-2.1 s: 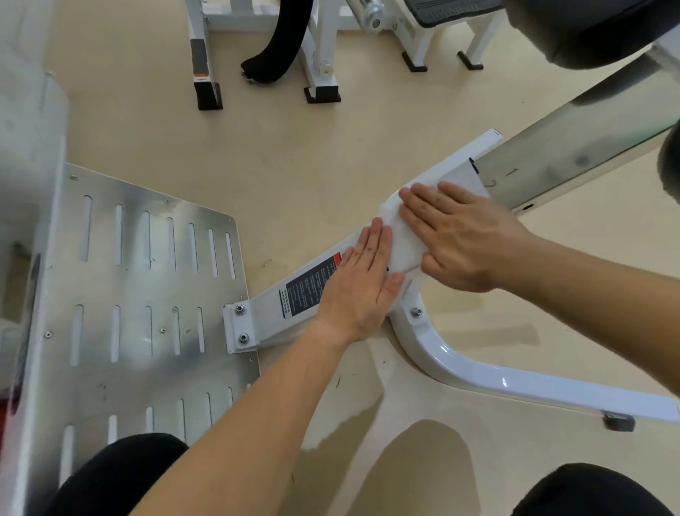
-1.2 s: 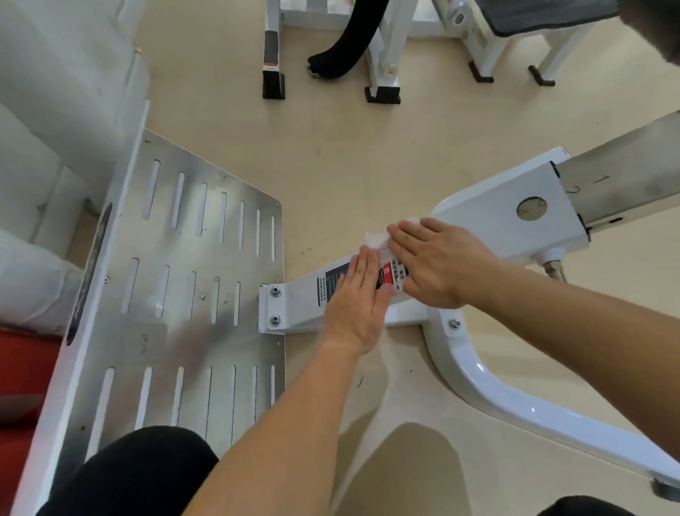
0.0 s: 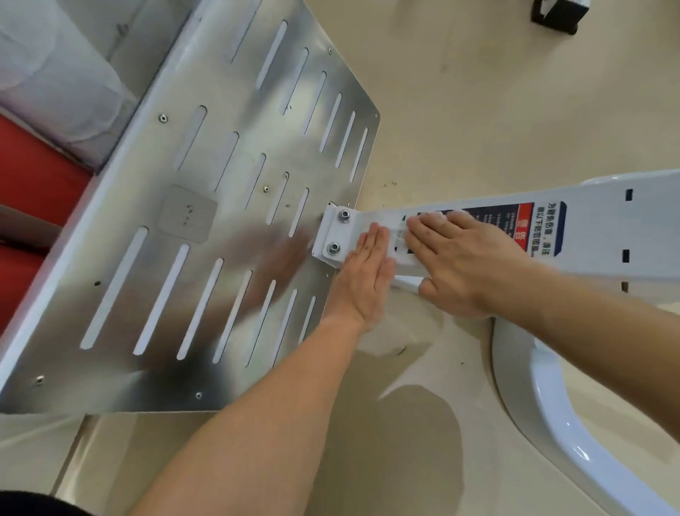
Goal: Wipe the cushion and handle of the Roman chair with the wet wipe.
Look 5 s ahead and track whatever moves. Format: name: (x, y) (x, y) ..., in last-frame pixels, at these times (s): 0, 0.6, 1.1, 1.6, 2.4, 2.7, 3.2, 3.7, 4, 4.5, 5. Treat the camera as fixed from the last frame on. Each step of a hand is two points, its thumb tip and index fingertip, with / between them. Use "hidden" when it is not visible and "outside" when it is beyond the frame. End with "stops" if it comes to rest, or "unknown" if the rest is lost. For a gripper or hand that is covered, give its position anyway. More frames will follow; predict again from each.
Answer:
white wet wipe: (395, 238) (378, 254) (414, 254) (422, 256) outside (616, 222) (556, 266) (464, 316) (455, 314) (478, 293) (498, 277)
left hand: (389, 256)/(382, 229) (378, 277)/(363, 251) (416, 290)/(398, 257) (423, 291)/(406, 248) outside (582, 287)/(576, 224) (538, 264)/(537, 264) (465, 313)/(468, 311) (444, 320)/(453, 312) (389, 315)/(394, 320) (390, 313)/(393, 317)
right hand: (412, 266)/(403, 222) (395, 280)/(384, 238) (447, 284)/(422, 233) (436, 295)/(437, 233) outside (634, 275)/(661, 188) (618, 280)/(584, 273) (477, 327)/(468, 316) (457, 320)/(454, 310) (413, 302)/(426, 269) (450, 308)/(482, 271)

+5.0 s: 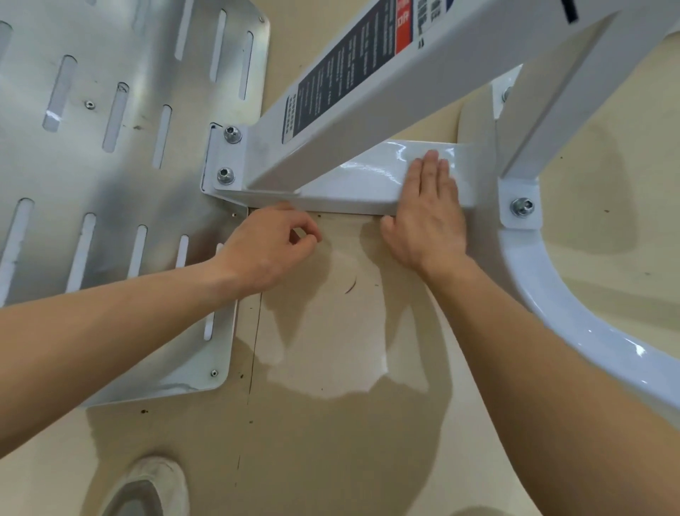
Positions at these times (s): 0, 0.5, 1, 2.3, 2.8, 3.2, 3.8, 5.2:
white wet wipe: (442, 160) hidden hidden (249, 198) (254, 201) (263, 205) (296, 205) (372, 212)
left hand: (312, 236)/(319, 242) (295, 241)/(303, 248) (293, 245)/(301, 251) (250, 190)/(244, 192) (247, 194)/(237, 194) (247, 191)/(246, 212) (280, 201)/(283, 203) (367, 213)/(366, 213)
right hand: (395, 218)/(423, 162) (372, 239)/(367, 173) (398, 226)/(405, 164) (272, 237)/(262, 198) (263, 247)/(269, 196) (268, 232)/(265, 208) (288, 214)/(296, 210) (363, 218)/(370, 212)

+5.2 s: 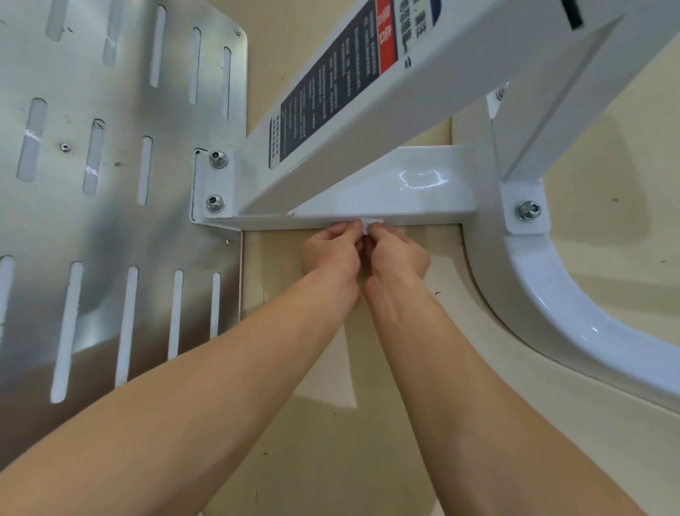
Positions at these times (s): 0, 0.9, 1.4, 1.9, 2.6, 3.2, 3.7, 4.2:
white wet wipe: (370, 225) (424, 222) (446, 219) (317, 230) (267, 212) (291, 199) (307, 184) (310, 184)
left hand: (364, 227)/(364, 226) (422, 222)/(421, 221) (447, 226)/(444, 220) (303, 229)/(305, 227) (247, 205)/(252, 216) (272, 203)/(273, 203) (284, 192)/(284, 190) (288, 190)/(290, 189)
right hand: (361, 232)/(368, 225) (421, 248)/(430, 221) (438, 235)/(448, 211) (324, 249)/(322, 227) (261, 224)/(265, 226) (296, 208)/(305, 206) (312, 194)/(318, 192) (314, 191)/(321, 191)

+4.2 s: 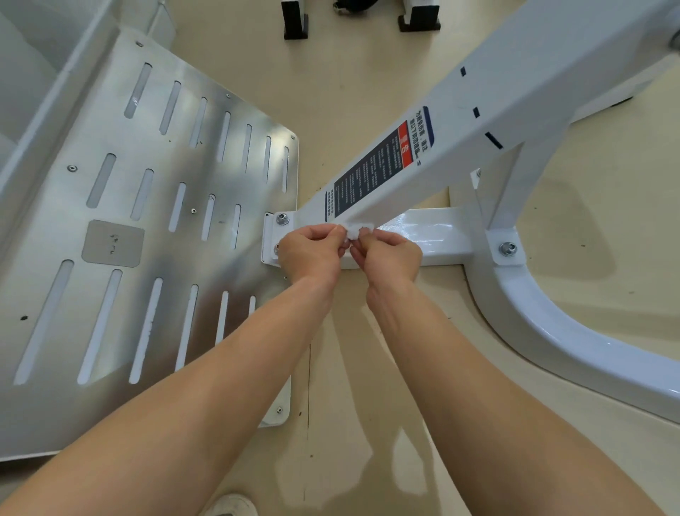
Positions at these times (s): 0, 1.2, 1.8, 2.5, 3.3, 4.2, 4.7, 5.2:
white wet wipe: (356, 231) (426, 188) (487, 153) (532, 123) (544, 125) (600, 32) (573, 102) (533, 132)
left hand: (341, 235)/(345, 233) (413, 176)/(415, 179) (482, 133)/(477, 137) (449, 127)/(470, 123) (412, 143)/(434, 138) (416, 128)/(435, 120) (417, 133)/(437, 125) (414, 142)/(433, 132)
right hand: (358, 235)/(363, 235) (430, 189)/(432, 191) (493, 155)/(496, 159) (534, 138)/(538, 128) (460, 191)/(511, 122) (504, 133)/(593, 27) (496, 175)/(570, 86) (495, 187)/(503, 121)

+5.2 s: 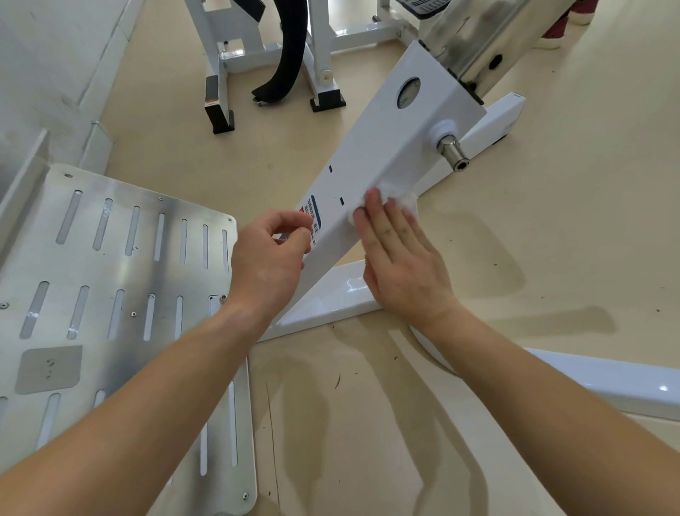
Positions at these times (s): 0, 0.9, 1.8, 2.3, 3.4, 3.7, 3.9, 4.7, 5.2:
white wet wipe: (391, 205) (435, 302) (445, 304) (417, 289) (409, 244) (399, 207) (412, 262) (434, 323) (443, 324)
left hand: (299, 232)/(312, 222) (365, 312)/(373, 310) (380, 334)/(383, 334) (375, 328)/(377, 327) (367, 330)/(370, 333) (366, 326)/(369, 327) (367, 328)/(370, 329) (445, 323)/(437, 316) (431, 345)/(433, 322)
right hand: (380, 248)/(364, 203) (451, 314)/(436, 300) (447, 353)/(435, 314) (432, 290)/(424, 287) (421, 243)/(419, 241) (414, 204)/(414, 207) (423, 262)/(420, 263) (460, 319)/(451, 323) (467, 359)/(458, 329)

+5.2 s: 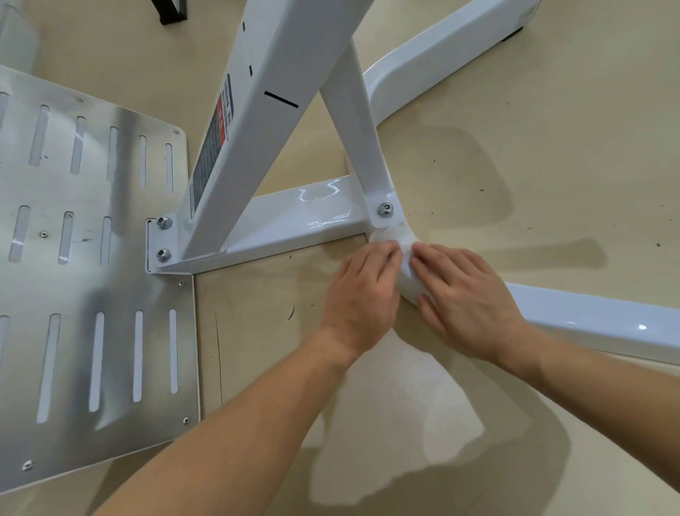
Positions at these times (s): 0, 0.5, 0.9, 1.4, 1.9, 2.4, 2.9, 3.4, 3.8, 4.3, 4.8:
white wet wipe: (404, 253) (413, 259) (398, 244) (518, 299) (523, 288) outside outside (490, 276) (398, 248) (400, 260) (387, 244)
left hand: (388, 276)/(394, 250) (393, 309)/(408, 263) (388, 297)/(390, 244) (474, 352)/(500, 307) (489, 344)/(510, 297) outside outside (451, 316)/(478, 277) (401, 300)/(390, 259) (410, 305)/(394, 271) (386, 269)/(377, 250)
right hand: (426, 292)/(421, 259) (438, 335)/(429, 278) (415, 310)/(417, 259) (542, 387)/(539, 319) (527, 369)/(544, 303) outside outside (505, 352)/(510, 284) (437, 314)/(418, 248) (438, 323)/(419, 269) (425, 309)/(405, 254)

